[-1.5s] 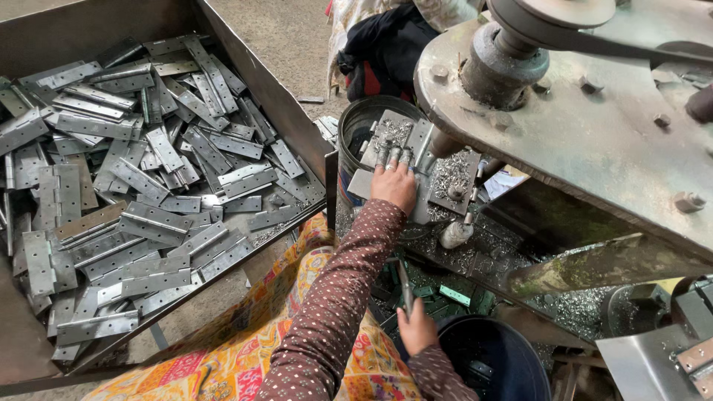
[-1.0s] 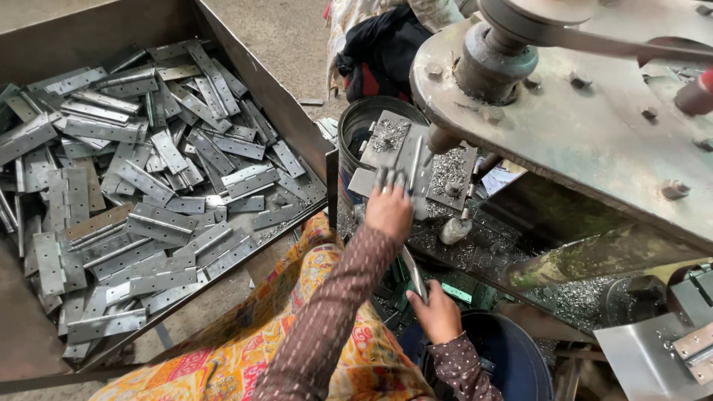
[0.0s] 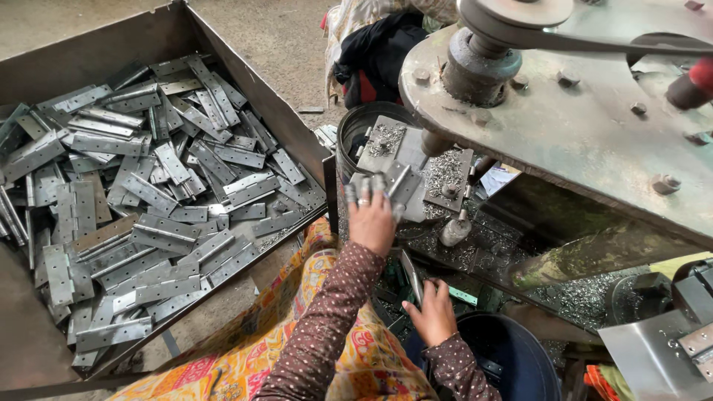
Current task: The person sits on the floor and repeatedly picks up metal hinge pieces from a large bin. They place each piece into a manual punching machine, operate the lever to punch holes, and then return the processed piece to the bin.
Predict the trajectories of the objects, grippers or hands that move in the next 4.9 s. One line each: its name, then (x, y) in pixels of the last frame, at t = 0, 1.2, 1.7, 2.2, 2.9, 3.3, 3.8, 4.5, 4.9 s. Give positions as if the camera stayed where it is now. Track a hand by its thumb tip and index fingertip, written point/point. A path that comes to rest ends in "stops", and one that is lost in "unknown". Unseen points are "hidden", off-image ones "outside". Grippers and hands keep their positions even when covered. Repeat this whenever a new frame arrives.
bent metal lever handle: (411, 275) (404, 284) (408, 281) (412, 281) (412, 280) (406, 283) (402, 284) (404, 259) (411, 261)
steel hinge: (396, 187) (402, 185) (405, 170) (409, 170) (409, 159) (412, 149) (413, 148) stops
left hand: (402, 208)/(383, 202) (396, 210)/(394, 200) (401, 190)/(398, 188) (398, 205)/(396, 199) (400, 196)/(396, 192) (400, 186)/(398, 185) (402, 185)/(398, 182) (256, 218)/(256, 208) (223, 246)/(215, 230)
right hand: (405, 304)/(427, 282) (394, 299)/(407, 296) (402, 300)/(415, 297) (405, 307)/(424, 299) (402, 307)/(420, 298) (399, 303)/(413, 296) (396, 301)/(410, 294) (411, 284)/(425, 271) (416, 285)/(429, 271)

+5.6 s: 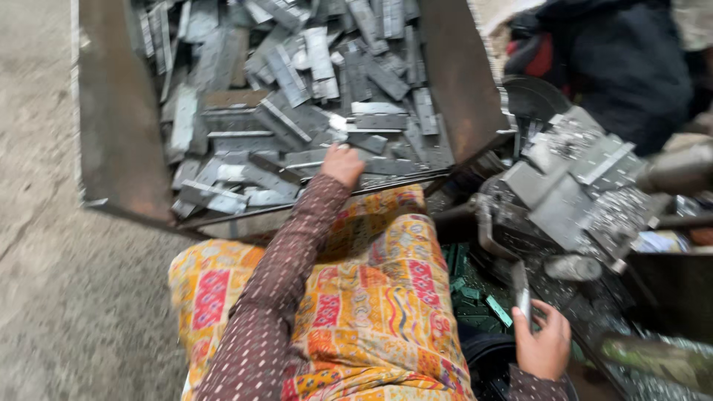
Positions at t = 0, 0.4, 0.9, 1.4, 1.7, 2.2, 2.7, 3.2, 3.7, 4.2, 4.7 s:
bent metal lever handle: (520, 284) (519, 302) (522, 301) (502, 297) (480, 294) (485, 296) (500, 288) (488, 299) (482, 294) (517, 297) (507, 301)
steel hinge: (348, 154) (498, 201) (601, 244) (590, 224) (602, 215) (595, 200) (613, 182) (614, 189) (612, 178) (587, 261) (560, 217)
left hand: (358, 166)/(357, 166) (464, 220)/(478, 217) (531, 258)/(550, 247) (554, 244)/(551, 229) (553, 218)/(555, 199) (552, 221)/(549, 216) (567, 216)/(565, 208) (566, 215)/(564, 210) (569, 200)/(564, 197) (560, 285)/(565, 273) (563, 239)/(564, 226)
right hand: (516, 309)/(534, 303) (515, 320)/(533, 314) (516, 320)/(537, 315) (489, 318)/(510, 313) (464, 308)/(479, 308) (473, 310)/(485, 313) (478, 315)/(496, 321) (472, 317)/(490, 319) (468, 311)/(481, 312) (495, 320)/(512, 322) (491, 322)/(507, 327)

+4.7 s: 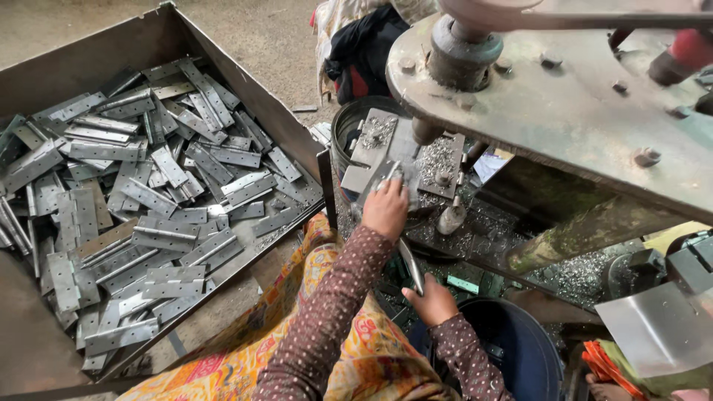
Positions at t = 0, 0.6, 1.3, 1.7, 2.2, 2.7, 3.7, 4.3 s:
bent metal lever handle: (410, 265) (406, 270) (403, 271) (408, 271) (402, 270) (404, 272) (420, 241) (403, 244)
steel hinge: (390, 182) (398, 170) (399, 158) (401, 156) (402, 145) (409, 135) stops
steel hinge: (174, 282) (174, 282) (174, 282) (174, 282) (174, 282) (174, 282) (165, 284) (204, 237)
left hand: (402, 195)/(398, 186) (392, 191)/(389, 185) (392, 177)/(389, 174) (390, 183)/(388, 177) (394, 184)/(391, 180) (396, 169)/(394, 169) (182, 283)/(182, 271) (212, 240)/(210, 233)
right hand: (406, 288)/(424, 286) (401, 291)/(413, 289) (400, 289)/(412, 287) (403, 292)/(420, 285) (397, 290)/(413, 278) (400, 289)/(411, 286) (432, 257)/(443, 254) (417, 263)/(425, 255)

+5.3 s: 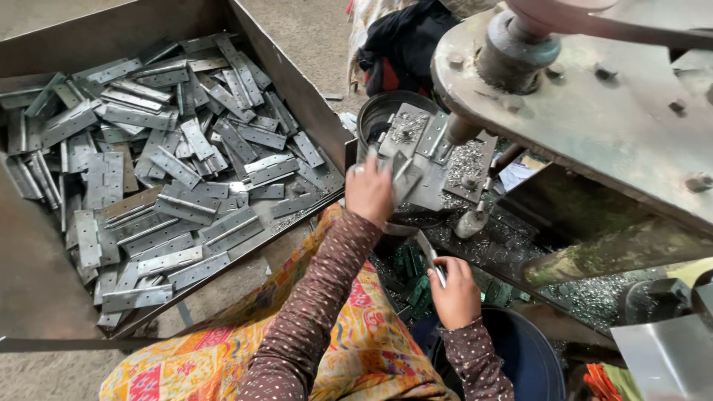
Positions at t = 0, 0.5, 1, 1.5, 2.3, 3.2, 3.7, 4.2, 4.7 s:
bent metal lever handle: (429, 253) (425, 255) (416, 276) (414, 273) (420, 271) (429, 264) (429, 264) (426, 262) (420, 273)
steel hinge: (399, 178) (425, 168) (422, 176) (424, 159) (432, 146) (426, 200) (402, 180) (428, 179) (429, 172)
left hand: (386, 179)/(387, 156) (420, 186)/(417, 180) (418, 202)/(412, 194) (411, 193)/(410, 187) (421, 175)/(418, 172) (415, 229)/(415, 215) (445, 180)/(441, 179) (430, 198)/(419, 185) (423, 204)/(419, 191)
right hand: (431, 270)/(439, 262) (419, 286)/(440, 278) (413, 298)/(427, 292) (403, 292)/(415, 290) (414, 294)/(432, 291) (420, 284)/(438, 277) (421, 284)/(436, 279) (419, 285)/(438, 278) (412, 292)/(428, 287)

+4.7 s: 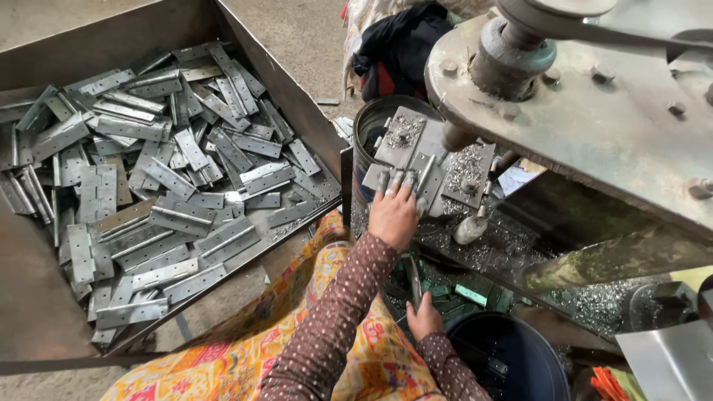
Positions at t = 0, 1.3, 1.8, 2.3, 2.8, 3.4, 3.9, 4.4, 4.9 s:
bent metal lever handle: (416, 282) (412, 284) (411, 284) (426, 255) (428, 250) (420, 256) (424, 258) (410, 281) (424, 270)
steel hinge: (421, 182) (427, 158) (427, 145) (430, 140) stops
steel hinge: (228, 242) (228, 242) (228, 242) (228, 242) (233, 235) (345, 168) (412, 185) (413, 178) (421, 165)
left hand: (416, 214)/(412, 201) (412, 203)/(410, 201) (416, 181)/(413, 176) (268, 244)/(264, 219) (232, 237)/(226, 226) (341, 187)/(337, 169) (413, 216)/(404, 203) (406, 200)/(403, 194) (412, 196)/(410, 188)
right hand: (408, 302)/(424, 295) (406, 304)/(420, 298) (402, 302)/(415, 298) (439, 269)/(455, 261) (442, 261)/(454, 256) (422, 271)/(434, 260) (416, 280)/(435, 261) (404, 303)/(420, 295) (415, 300)/(434, 298)

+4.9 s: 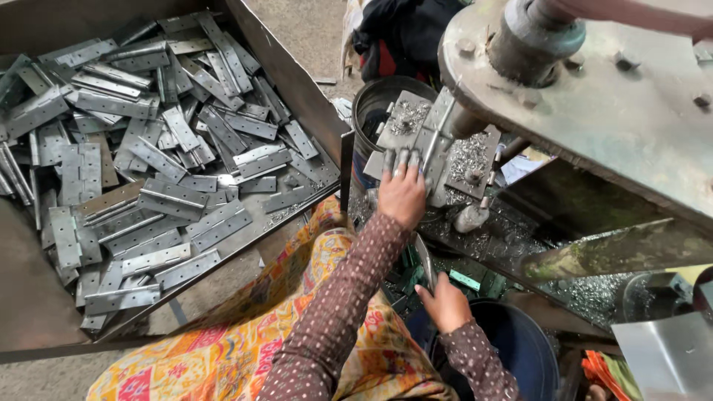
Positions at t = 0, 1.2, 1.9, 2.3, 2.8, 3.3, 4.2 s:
bent metal lever handle: (426, 263) (421, 272) (425, 260) (431, 265) (428, 263) (420, 269) (410, 271)
steel hinge: (429, 156) (438, 147) (432, 146) (436, 212) (413, 163) (427, 169) (428, 155)
left hand: (418, 188)/(416, 179) (422, 176)/(420, 172) (423, 184)/(419, 181) (426, 230)/(428, 218) (417, 185)/(409, 171) (415, 195)/(412, 188) (413, 189)/(410, 182)
right hand: (417, 293)/(436, 291) (414, 295)/(430, 292) (426, 286)/(440, 281) (428, 281)/(445, 269) (425, 282)/(442, 269) (413, 290)/(427, 287) (400, 290)/(412, 287)

